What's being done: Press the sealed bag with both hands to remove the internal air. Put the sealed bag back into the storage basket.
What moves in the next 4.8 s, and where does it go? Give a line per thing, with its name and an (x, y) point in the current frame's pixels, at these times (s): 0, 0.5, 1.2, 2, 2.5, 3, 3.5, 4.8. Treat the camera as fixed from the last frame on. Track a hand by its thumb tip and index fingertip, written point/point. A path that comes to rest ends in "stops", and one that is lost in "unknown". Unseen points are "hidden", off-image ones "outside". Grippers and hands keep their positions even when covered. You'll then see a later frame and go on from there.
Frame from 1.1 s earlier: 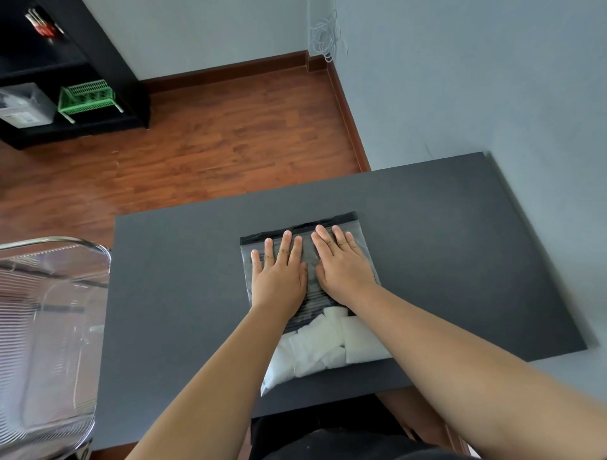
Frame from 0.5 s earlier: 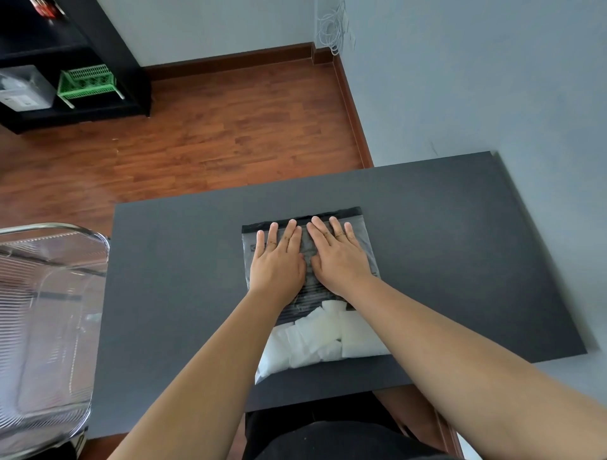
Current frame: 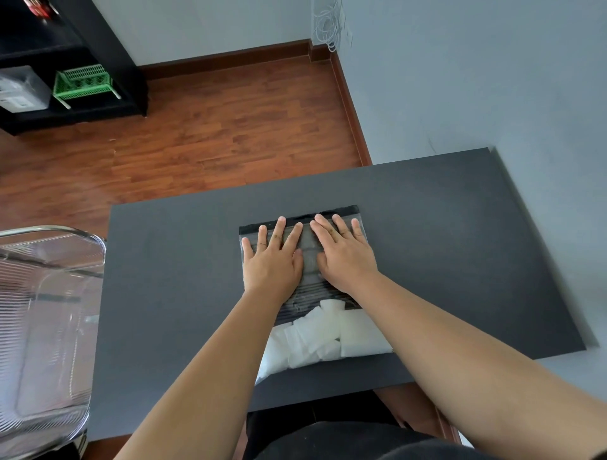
clear zip bag with white contents: (311, 287) (311, 287) (325, 285) (327, 298) (328, 302) (318, 298) (220, 304) (41, 365)
left hand: (296, 248)/(296, 223) (267, 255)/(256, 229) (297, 275)/(288, 244) (286, 329)/(235, 298) (317, 356)/(268, 303) (303, 333)/(241, 253) (180, 365)/(137, 299) outside
right hand: (321, 249)/(316, 219) (353, 241)/(351, 212) (351, 262)/(357, 231) (362, 300)/(380, 269) (362, 290)/(378, 252) (372, 275)/(365, 274) (280, 253)/(267, 229) (81, 333)/(97, 303)

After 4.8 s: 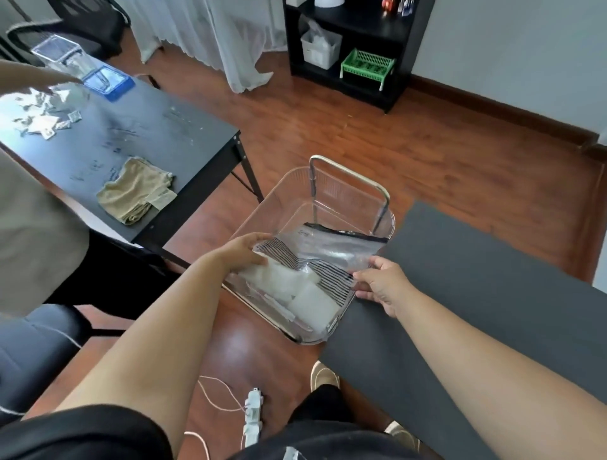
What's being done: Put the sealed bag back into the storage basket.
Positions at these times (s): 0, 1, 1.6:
clear zip bag with white contents: (309, 275) (309, 260) (310, 263)
left hand: (265, 262)/(273, 237) (299, 282)/(296, 251) (300, 273)/(294, 240)
right hand: (355, 279)/(364, 261) (336, 286)/(329, 257) (332, 287)/(329, 267)

